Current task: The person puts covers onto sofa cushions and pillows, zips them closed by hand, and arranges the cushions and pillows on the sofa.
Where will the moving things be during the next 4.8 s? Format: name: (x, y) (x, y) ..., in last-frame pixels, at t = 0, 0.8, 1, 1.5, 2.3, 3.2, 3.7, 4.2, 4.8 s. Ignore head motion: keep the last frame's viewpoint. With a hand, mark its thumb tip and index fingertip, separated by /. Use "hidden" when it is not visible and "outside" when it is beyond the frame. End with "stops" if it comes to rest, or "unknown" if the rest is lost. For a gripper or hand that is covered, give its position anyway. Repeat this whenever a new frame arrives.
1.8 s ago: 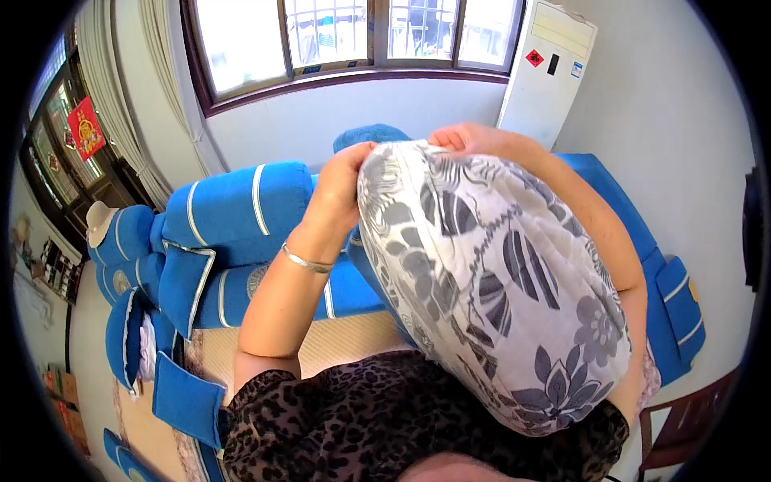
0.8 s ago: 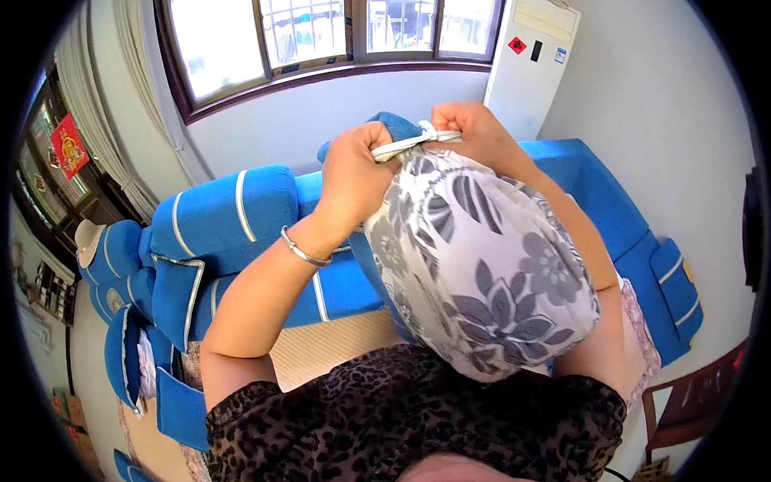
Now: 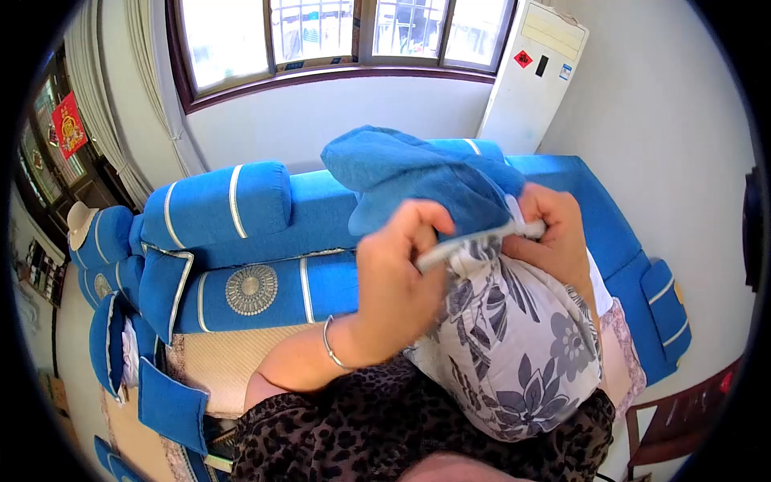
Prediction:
grey floral cushion insert: (506, 337) (507, 314) (513, 322) (503, 335) (475, 274) (466, 234) (444, 229) (426, 229) (375, 208)
blue zippered cushion cover with silver medallion: (422, 187) (448, 179) (454, 187) (453, 193) (460, 178) (427, 186) (409, 207) (406, 207) (397, 202)
left hand: (441, 245)/(440, 234) (458, 253)/(462, 234) (450, 261)/(450, 246) (472, 353)/(462, 286) (456, 238)/(450, 237) (452, 209)/(441, 209) (430, 235)/(417, 240) (420, 232)/(410, 233) (372, 236)/(375, 234)
right hand: (500, 242)/(532, 230) (519, 237)/(550, 244) (523, 244)/(552, 241) (540, 303)/(554, 270) (495, 213)/(516, 213) (481, 201)/(483, 212) (459, 225)/(458, 224) (433, 240)/(443, 239) (402, 241)/(409, 242)

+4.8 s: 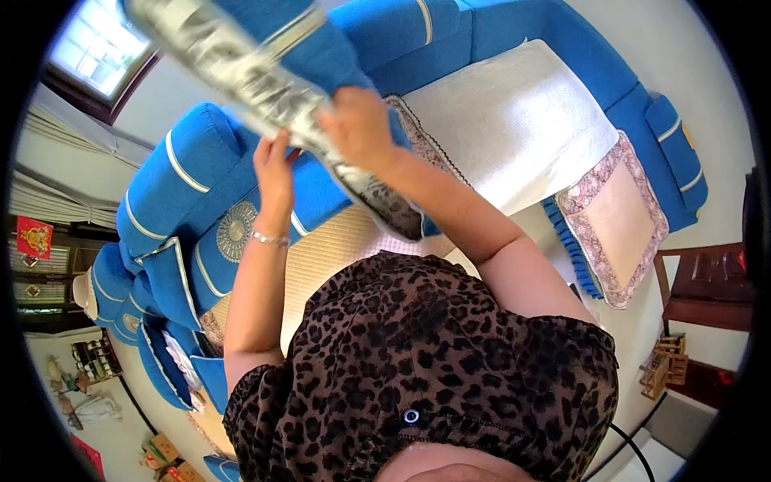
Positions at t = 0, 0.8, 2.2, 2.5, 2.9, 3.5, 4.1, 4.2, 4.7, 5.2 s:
grey floral cushion insert: (271, 99) hidden (321, 182) (320, 206) (336, 276) (308, 290) (306, 290) (299, 290) (320, 276) (359, 272)
blue zippered cushion cover with silver medallion: (295, 78) (290, 202) (317, 167) (314, 184) (338, 257) (302, 273) (299, 270) (294, 272) (315, 255) (348, 256)
left hand: (286, 130)/(292, 126) (291, 249)/(296, 243) (298, 260)/(303, 254) (296, 270)/(299, 266) (326, 300)/(333, 296) (251, 325)/(245, 328) (254, 316)/(238, 318) (255, 316)/(238, 317) (255, 315)/(240, 315) (259, 331)/(248, 329)
right hand: (317, 121)/(328, 117) (291, 275)/(294, 275) (344, 111)/(332, 100) (357, 138)/(353, 136) (406, 222)/(401, 222) (402, 227)/(400, 225) (380, 238)/(376, 227) (336, 264)/(325, 254) (369, 253)/(369, 227) (460, 193)/(462, 176)

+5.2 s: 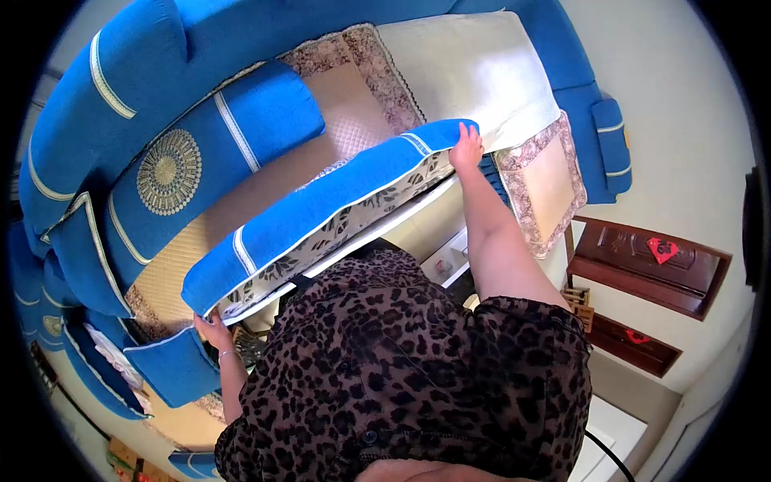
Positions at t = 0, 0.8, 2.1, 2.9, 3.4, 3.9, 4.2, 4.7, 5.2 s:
blue zippered cushion cover with silver medallion: (335, 201) (346, 197) (359, 190) (407, 167) (465, 122) (486, 142) (491, 147) (505, 178) (537, 209)
left hand: (213, 307)/(198, 306) (225, 313)/(217, 309) (197, 314)/(187, 305) (317, 168)/(302, 152) outside (502, 10)/outside outside/(457, 5) (490, 42)/(468, 41) (466, 94)/(451, 82)
right hand: (457, 143)/(461, 127) (426, 136)/(422, 117) (462, 164)/(482, 166) (462, 154)/(460, 150) (474, 167)/(468, 145) (551, 115)/(546, 105) (552, 35)/(527, 16) (527, 63)/(507, 73) (603, 153)/(601, 138)

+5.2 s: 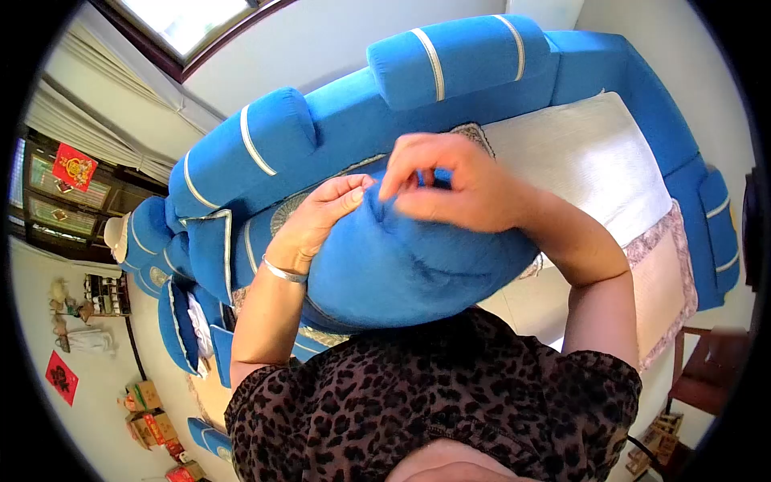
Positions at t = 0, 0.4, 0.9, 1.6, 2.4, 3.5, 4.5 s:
blue zippered cushion cover with silver medallion: (404, 259) (391, 271) (391, 260) (382, 252) (244, 203) (260, 204) (319, 185)
left hand: (360, 188)/(376, 182) (359, 211)/(373, 208) (340, 215)/(356, 212) (313, 199)/(332, 198) (94, 232)/(101, 197) (135, 228)/(155, 194) (217, 215)/(239, 196)
right hand: (407, 207)/(396, 196) (422, 245)/(410, 233) (414, 198)/(412, 191) (455, 190)/(438, 187) (408, 19)/(375, 22) (325, 53)/(312, 57) (387, 109)/(369, 116)

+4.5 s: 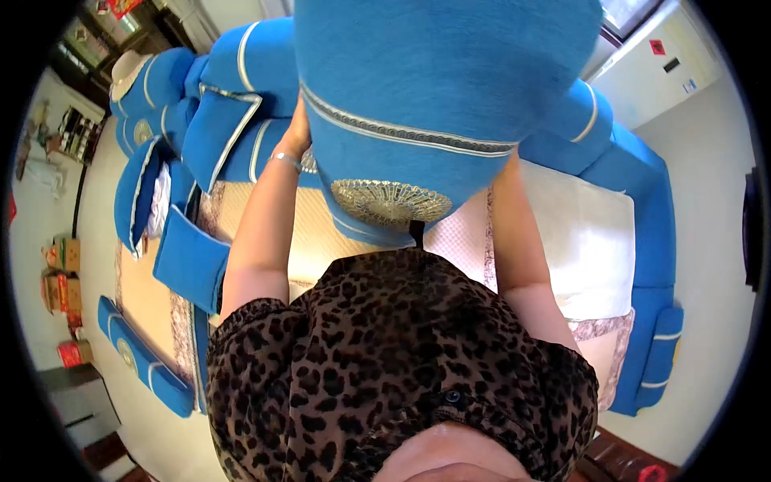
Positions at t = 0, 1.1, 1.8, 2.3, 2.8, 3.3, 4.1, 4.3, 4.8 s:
blue zippered cushion cover with silver medallion: (422, 120) (497, 132) (485, 180) (484, 191) (456, 200) (456, 215) (481, 132) (477, 130) (488, 160)
left hand: (299, 84)/(325, 82) (246, 30)/outside (410, 3)/(448, 17) (385, 48)/(412, 27) (260, 131)/(284, 99) (299, 123)/(317, 91) (345, 177)/(343, 154) (338, 171)/(338, 154) (440, 104)/(415, 89)
right hand: (515, 103)/(491, 96) (613, 155)/(596, 129) (603, 122)/(586, 96) (596, 126)/(580, 100) (592, 132)/(576, 109) (586, 150)/(572, 130) (556, 165)/(542, 151) (512, 191)/(498, 182) (514, 180)/(498, 174)

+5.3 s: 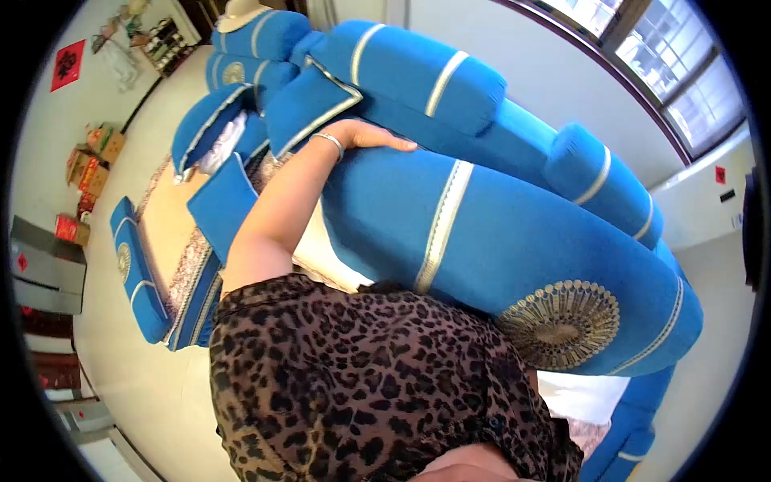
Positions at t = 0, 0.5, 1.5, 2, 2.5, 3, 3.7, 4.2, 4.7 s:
grey floral cushion insert: hidden hidden (616, 288) (633, 340) (654, 353) (678, 351) (668, 348) (667, 343) (662, 338)
blue zippered cushion cover with silver medallion: (512, 259) (479, 230) (610, 201) (666, 267) (681, 301) (696, 316) (693, 307) (691, 303) (685, 298)
left hand: (413, 145)/(399, 153) (370, 139)/(376, 145) (644, 278)/(691, 236) (677, 275)/(700, 275) (693, 299)/(710, 300) (713, 310)/(720, 305) (719, 303)/(723, 301) (698, 308)/(700, 309) (709, 297)/(712, 296)
right hand: (549, 274)/(537, 265) (526, 266)/(512, 258) (583, 278)/(572, 269) (684, 278)/(679, 273) (695, 291)/(687, 285) (713, 307)/(706, 298) (686, 305)/(681, 303) (685, 309)/(680, 307) (660, 303)/(656, 302)

